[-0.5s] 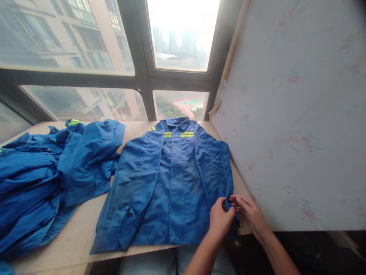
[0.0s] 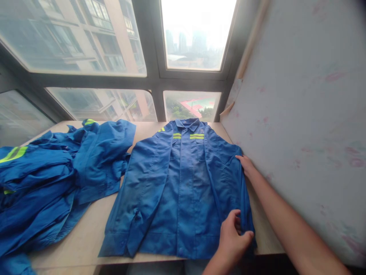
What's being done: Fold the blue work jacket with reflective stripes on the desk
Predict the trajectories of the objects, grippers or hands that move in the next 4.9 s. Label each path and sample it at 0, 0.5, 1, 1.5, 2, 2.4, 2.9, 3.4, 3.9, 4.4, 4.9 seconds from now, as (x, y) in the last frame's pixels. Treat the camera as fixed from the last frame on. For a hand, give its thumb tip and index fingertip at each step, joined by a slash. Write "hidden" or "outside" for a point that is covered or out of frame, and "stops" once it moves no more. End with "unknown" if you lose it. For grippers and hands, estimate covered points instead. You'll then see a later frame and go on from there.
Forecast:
blue work jacket with reflective stripes: (180, 182) (179, 180) (176, 182) (178, 179) (178, 174) (182, 175) (198, 176) (198, 176) (195, 175) (196, 174) (203, 179)
left hand: (252, 236)/(242, 214) (230, 232)/(217, 211) (185, 240)/(183, 212) (184, 224)/(180, 203) (188, 221)/(193, 197) (194, 230)/(198, 205) (219, 222)/(218, 196) (189, 224)/(195, 212) (150, 219)/(141, 210) (153, 221)/(149, 219) (199, 234)/(204, 216)
right hand: (235, 152)/(234, 152) (210, 135)/(211, 133) (192, 158)/(187, 153) (199, 140)/(202, 135) (192, 143)/(194, 138) (193, 143)/(195, 137) (205, 141)/(205, 138) (180, 162)/(180, 157) (147, 154)/(152, 145) (153, 153)/(154, 148) (196, 143)/(194, 137)

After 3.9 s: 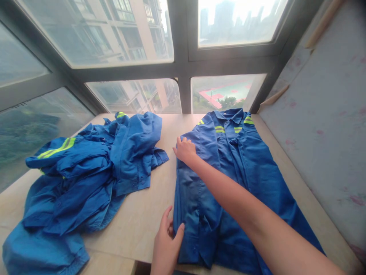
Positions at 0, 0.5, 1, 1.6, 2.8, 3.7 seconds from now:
blue work jacket with reflective stripes: (232, 177) (233, 176) (242, 183) (241, 187) (236, 179) (242, 177)
left hand: (183, 222)/(172, 208) (187, 225)/(180, 219) (249, 260)/(256, 239) (249, 259)/(255, 248) (253, 252)/(251, 218) (246, 244)/(249, 217)
right hand: (175, 148)/(179, 138) (181, 147)/(181, 142) (230, 139)/(227, 131) (214, 148)/(214, 140) (203, 136)/(208, 128) (197, 162)/(200, 150)

